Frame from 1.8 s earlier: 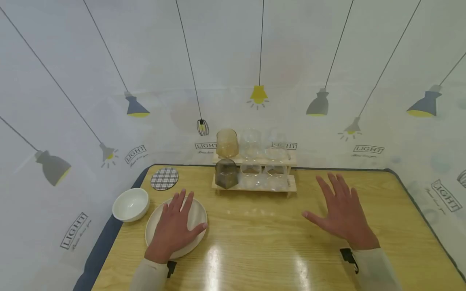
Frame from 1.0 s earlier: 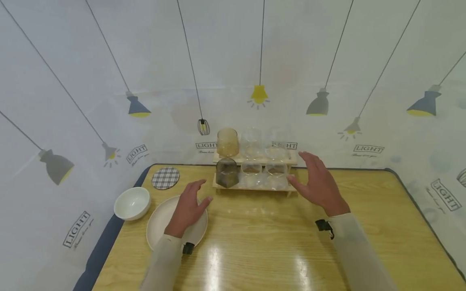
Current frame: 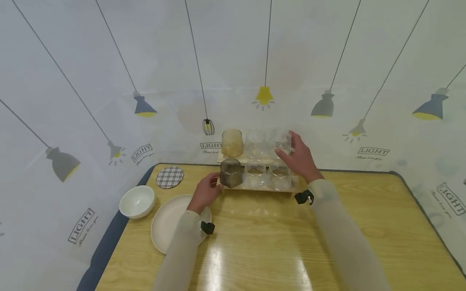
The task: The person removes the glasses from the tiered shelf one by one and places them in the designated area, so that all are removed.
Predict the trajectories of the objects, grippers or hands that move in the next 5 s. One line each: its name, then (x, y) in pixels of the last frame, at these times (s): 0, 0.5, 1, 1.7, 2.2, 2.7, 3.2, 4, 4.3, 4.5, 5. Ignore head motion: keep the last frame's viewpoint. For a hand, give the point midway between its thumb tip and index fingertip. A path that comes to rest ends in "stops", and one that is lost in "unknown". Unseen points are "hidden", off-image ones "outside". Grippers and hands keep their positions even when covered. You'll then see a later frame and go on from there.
clear faceted glass: (282, 144) (282, 144) (297, 146) (317, 171) (319, 188) (319, 190) stops
right hand: (281, 140) (281, 140) (299, 143) (320, 168) (319, 184) (319, 185) (322, 178) (307, 160) (289, 150) (279, 144) (258, 137)

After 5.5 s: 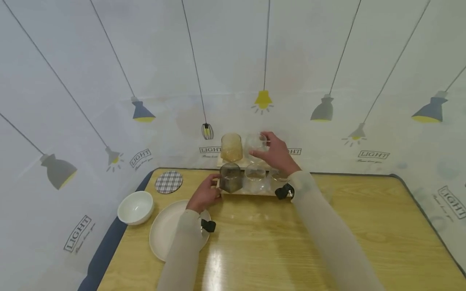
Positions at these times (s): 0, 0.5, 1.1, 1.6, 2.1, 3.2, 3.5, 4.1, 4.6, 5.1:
clear faceted glass: (256, 147) (267, 146) (302, 155) (339, 165) (356, 182) (346, 197) stops
right hand: (255, 142) (266, 141) (298, 149) (337, 158) (354, 174) (346, 188) (348, 186) (339, 173) (308, 157) (278, 151)

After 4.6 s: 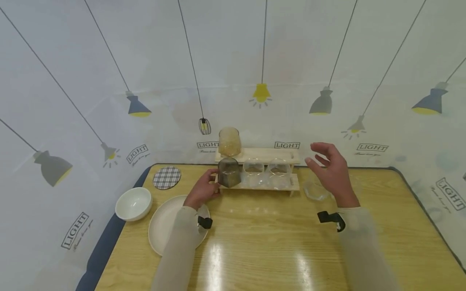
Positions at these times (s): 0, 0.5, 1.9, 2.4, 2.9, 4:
amber faceted glass: (229, 141) (229, 141) (230, 142) (237, 139) (250, 141) (330, 166)
right hand: (307, 152) (276, 146) (230, 139) (237, 136) (249, 138) (330, 162)

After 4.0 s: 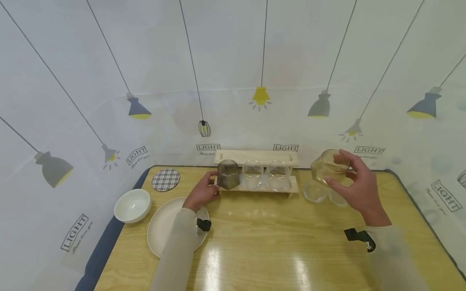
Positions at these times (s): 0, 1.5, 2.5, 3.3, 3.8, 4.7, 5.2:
amber faceted glass: (328, 168) (375, 193) stops
gold-rimmed clear glass: (278, 176) (278, 176) (278, 176) (278, 176) (278, 176) (279, 176) (288, 190)
right hand: (328, 164) (369, 187) (377, 180) (332, 171) (297, 168) (277, 172) (288, 182)

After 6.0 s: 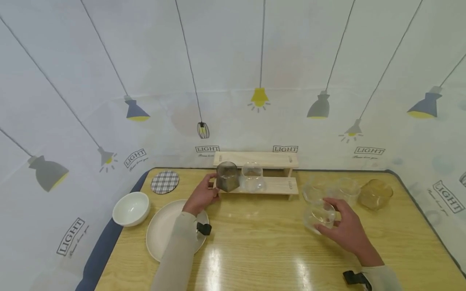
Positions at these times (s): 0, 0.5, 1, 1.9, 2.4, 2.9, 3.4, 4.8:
gold-rimmed clear glass: (253, 177) (253, 177) (253, 177) (253, 177) (253, 177) (252, 177) (260, 181) (339, 201)
right hand: (315, 208) (318, 210) (316, 204) (275, 183) (255, 174) (252, 175) (259, 180) (335, 199)

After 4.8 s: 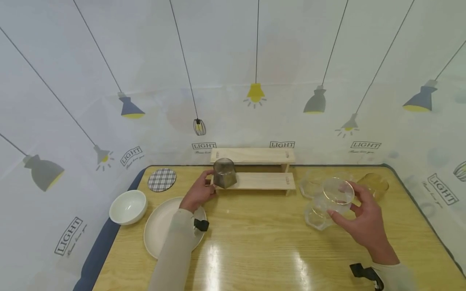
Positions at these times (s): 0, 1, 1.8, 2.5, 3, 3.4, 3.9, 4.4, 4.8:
gold-rimmed clear glass: (335, 196) (363, 213) (351, 217) stops
right hand: (331, 194) (358, 209) (348, 213) (359, 198) (329, 182) (302, 174) (272, 170) (235, 166) (226, 167)

